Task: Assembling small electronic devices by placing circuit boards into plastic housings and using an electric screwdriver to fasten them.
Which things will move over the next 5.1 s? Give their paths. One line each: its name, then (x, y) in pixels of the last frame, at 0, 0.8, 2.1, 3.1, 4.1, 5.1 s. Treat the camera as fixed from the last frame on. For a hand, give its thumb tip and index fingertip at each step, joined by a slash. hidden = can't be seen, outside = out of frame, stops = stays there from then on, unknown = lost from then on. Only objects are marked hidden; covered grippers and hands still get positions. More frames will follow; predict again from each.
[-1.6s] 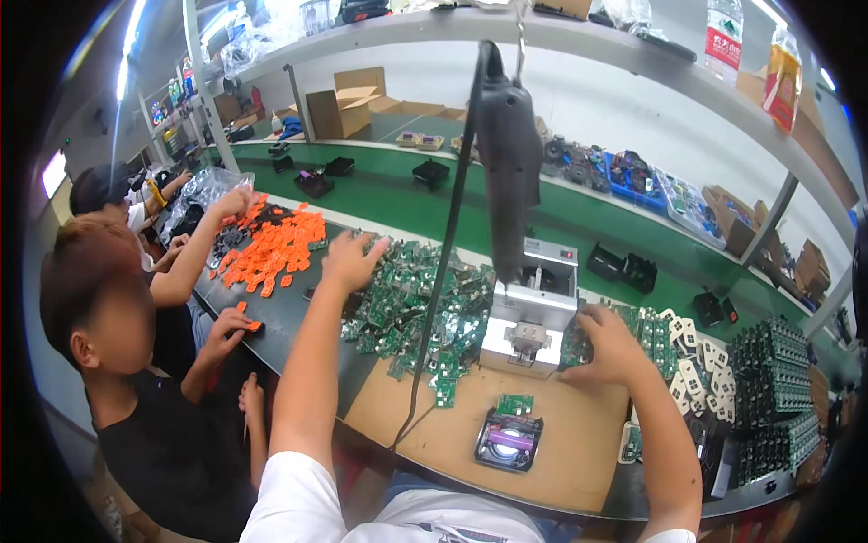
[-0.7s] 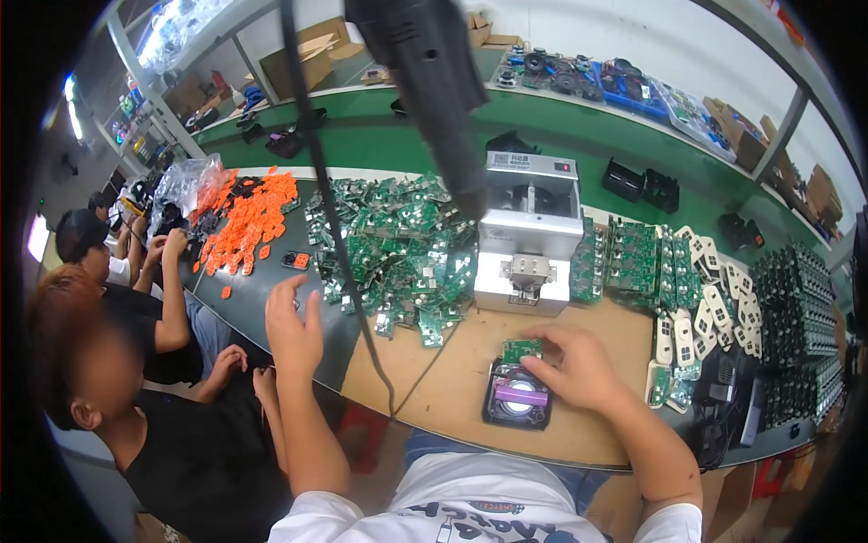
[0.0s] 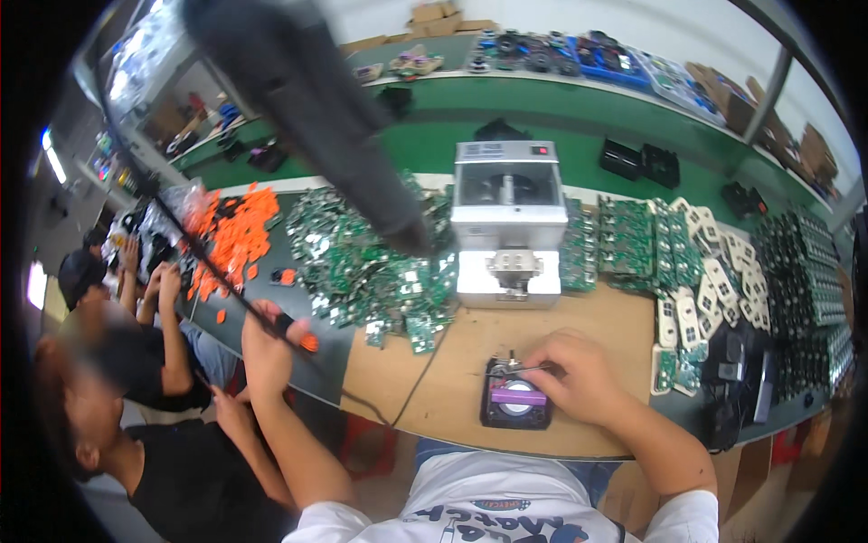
electric screwdriver: (301, 95) (301, 95) (301, 95) (477, 165) (474, 319) (369, 90)
black speaker housing with purple battery and wired board: (515, 396) (520, 399) (518, 402) (531, 394) (531, 394) (488, 399)
black panel with orange buttons: (298, 335) (534, 334) (519, 362) (537, 339) (541, 351) (507, 376)
left hand: (308, 323)/(285, 315) (499, 349)/(496, 331) (518, 376)/(511, 361) (470, 170)/(532, 210) (427, 368)/(541, 345) (466, 430)/(488, 361)
right hand: (530, 377)/(536, 366) (528, 377)/(538, 369) (540, 374)/(535, 356) (535, 335)/(535, 330) (526, 337)/(526, 336) (647, 345)/(626, 331)

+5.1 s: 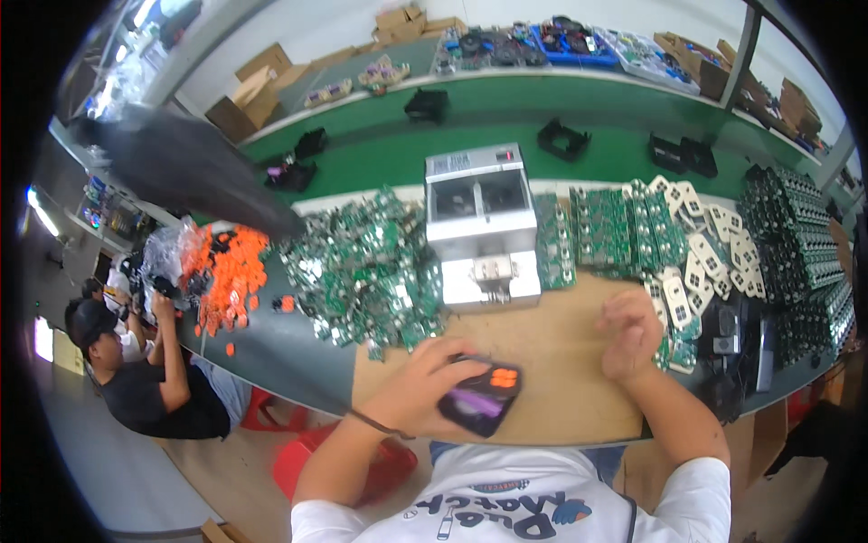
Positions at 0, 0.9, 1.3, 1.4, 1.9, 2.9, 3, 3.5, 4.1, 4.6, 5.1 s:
electric screwdriver: (183, 166) (183, 166) (183, 166) (183, 166) (183, 166) (183, 166) (183, 166) (183, 166) (183, 166) (183, 166) (244, 174)
black speaker housing with purple battery and wired board: (479, 399) (434, 135) stops
black speaker housing with purple battery and wired board: (289, 175) hidden hidden hidden (326, 289) (520, 400) (523, 403) (527, 405) stops
black panel with orange buttons: (283, 304) (283, 304) (283, 304) (283, 304) (283, 304) (279, 321) (345, 334) (527, 355) (527, 364) (528, 376) (531, 343)
left hand: (468, 429)/(478, 363) (300, 175)/(297, 166) (299, 187)/(288, 173) (289, 200)/(275, 188) (362, 322)/(340, 301) (291, 331)/(280, 321) (344, 341)/(336, 319) (502, 373)/(506, 349) (516, 390)/(521, 362) (519, 390)/(515, 369) (233, 162)/(343, 148)
right hand: (630, 331)/(610, 318) (550, 327)/(558, 331) (537, 316)/(548, 324) (532, 317)/(545, 324) (561, 319)/(568, 325) (530, 368)/(525, 347) (532, 373)/(533, 357) (533, 383)/(539, 371) (534, 371)/(542, 349) (539, 384)/(537, 366) (539, 353)/(536, 336)

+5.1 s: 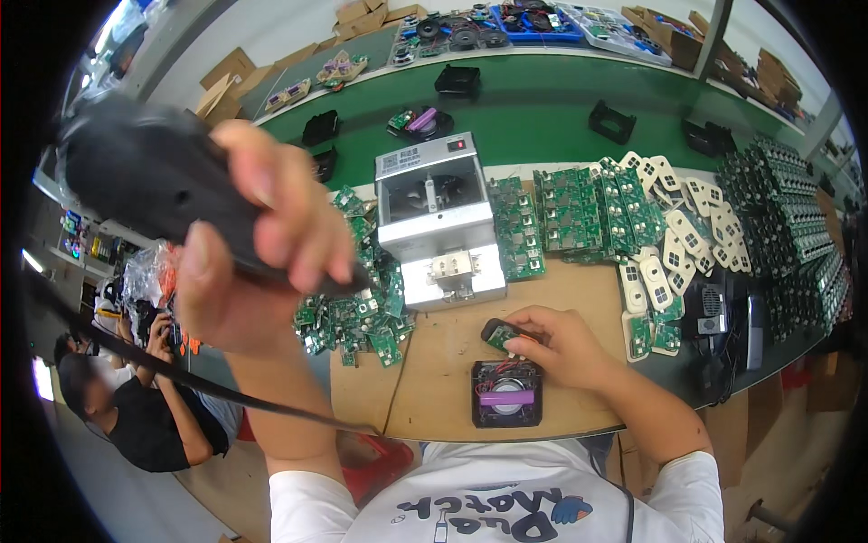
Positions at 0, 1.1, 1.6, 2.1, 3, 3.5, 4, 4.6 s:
electric screwdriver: (197, 197) (285, 262) (301, 233) (316, 279) (384, 355) (396, 372) (210, 360) (344, 121)
black panel with orange buttons: (505, 334) (517, 333) (521, 335) (519, 336) (519, 340) (519, 343) (508, 378) (484, 386)
left hand: (156, 210)/(263, 169) (234, 320)/(379, 225) (252, 271)/(383, 202) (279, 340)/(421, 249) (383, 417)/(485, 324) (431, 428)/(503, 353) (218, 435)/(271, 297) (254, 355)/(238, 347)
right hand: (513, 344)/(510, 326) (502, 331)/(505, 333) (511, 371)/(503, 325) (512, 369)/(500, 332) (514, 372)/(495, 334) (515, 365)/(500, 332) (534, 382)/(544, 386) (524, 444)/(500, 366)

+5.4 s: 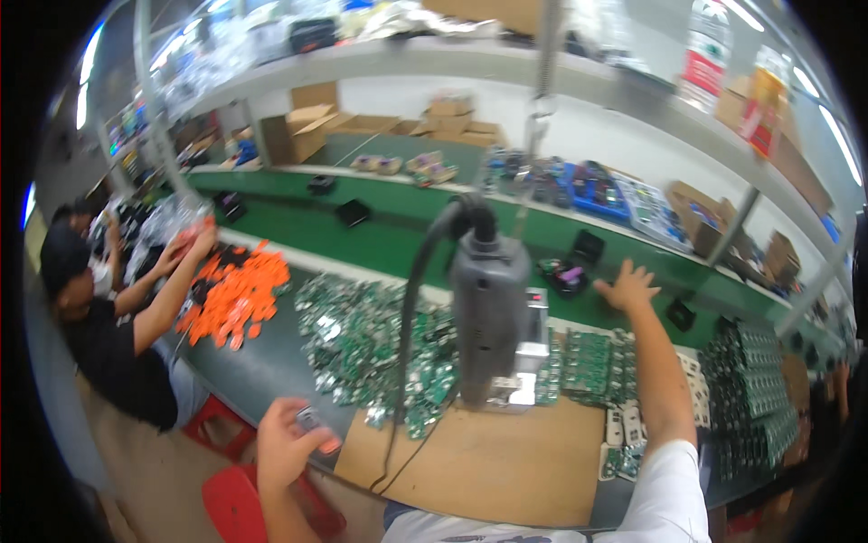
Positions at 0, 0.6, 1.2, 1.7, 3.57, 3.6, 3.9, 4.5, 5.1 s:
electric screwdriver: (488, 312) (488, 312) (488, 312) (488, 312) (407, 401) (419, 407) (452, 414) (488, 422) (407, 259)
black speaker housing with purple battery and wired board: (614, 398) (681, 316) stops
black panel with orange buttons: (316, 428) (495, 452) (505, 445) (528, 447) (538, 443) (539, 443) (541, 443) (542, 441) (575, 410)
small green circuit board: hidden hidden (508, 431) (521, 449) (521, 450) (521, 451) (521, 451) (519, 448) hidden
left hand: (328, 432)/(307, 408) (398, 392)/(386, 379) (495, 442)/(503, 436) (512, 464)/(518, 436) (451, 437)/(520, 409) (460, 447)/(527, 418) (496, 456)/(539, 426) (518, 463)/(541, 427) (427, 465)/(419, 466)
right hand: (598, 285)/(630, 259) (500, 444)/(486, 441) (516, 428)/(497, 430) (517, 463)/(526, 438) (546, 417)/(505, 440) (546, 418)/(505, 440) (543, 418)/(505, 441) (538, 416)/(509, 440) (561, 402)/(549, 403)

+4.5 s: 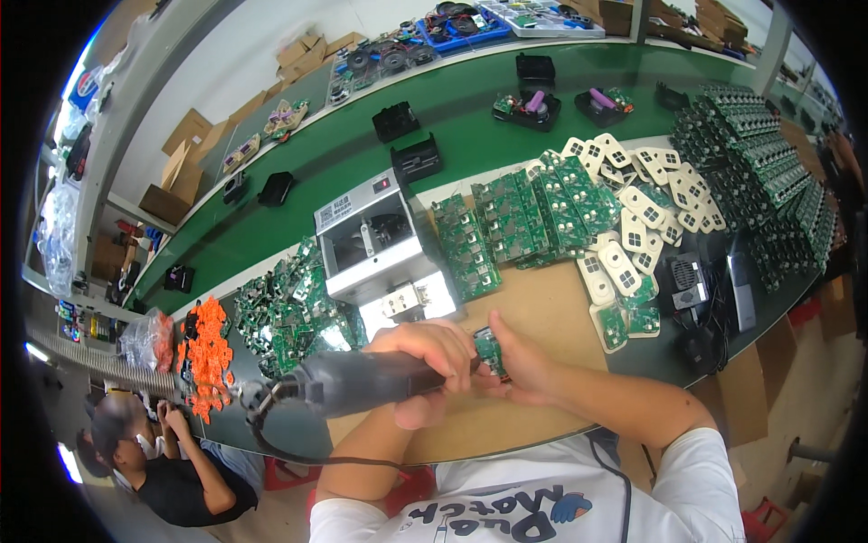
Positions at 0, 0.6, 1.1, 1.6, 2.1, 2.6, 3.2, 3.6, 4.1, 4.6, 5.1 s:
electric screwdriver: (377, 380) (183, 317) stops
black panel with orange buttons: (490, 353) (473, 321) (416, 118) stops
strip of green circuit boards: (502, 220) (502, 220) (502, 220) (481, 229) (523, 326) (488, 383) (353, 381) (390, 345) (357, 381) (352, 366) (360, 381)
left hand: (390, 445)/(441, 361) (404, 419)/(400, 422) (326, 430)/(327, 433) (383, 507)/(370, 499) (501, 389)/(476, 368) (475, 416)/(469, 411) (319, 345)/(319, 347) (311, 315)/(331, 329) (339, 347)/(352, 357) (334, 355)/(343, 359) (374, 390)/(359, 381)
right hand: (496, 308)/(474, 351) (492, 292)/(486, 294) (473, 156)/(477, 145) (490, 268)/(476, 208) (550, 350)/(566, 300) (505, 384)/(504, 364) (370, 380)/(374, 359) (387, 357)/(389, 338) (364, 397)/(389, 382) (353, 382)/(382, 369) (369, 391)/(383, 382)

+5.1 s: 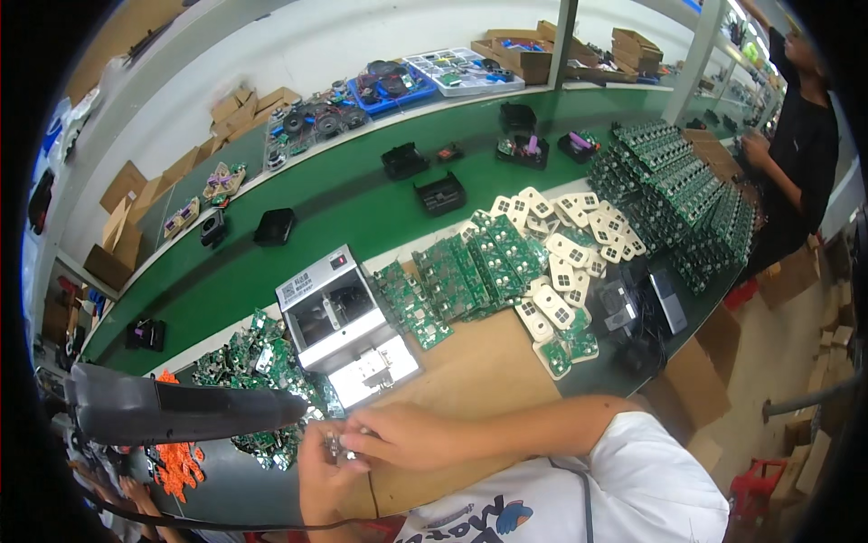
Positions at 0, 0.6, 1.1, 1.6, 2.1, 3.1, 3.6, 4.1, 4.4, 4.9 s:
strip of green circuit boards: (449, 277) (442, 284) (430, 419) (353, 411) (347, 405) (333, 413) hidden hidden hidden hidden
left hand: (353, 451)/(336, 445) (336, 437)/(315, 432) (400, 414)/(380, 416) (305, 386)/(324, 392) (315, 400)/(297, 390) (273, 386)/(257, 368) (320, 423)/(322, 432) (261, 400)/(243, 393) (211, 392)/(192, 375) (303, 413)/(294, 397)
right hand: (354, 453)/(362, 443) (452, 311)/(446, 247) (427, 408)/(424, 400) (349, 412)/(352, 398) (350, 398)/(350, 386) (334, 433)/(344, 413) (352, 467)/(370, 439) (337, 442)/(346, 435) (494, 424)/(484, 414) (424, 243)/(430, 235)

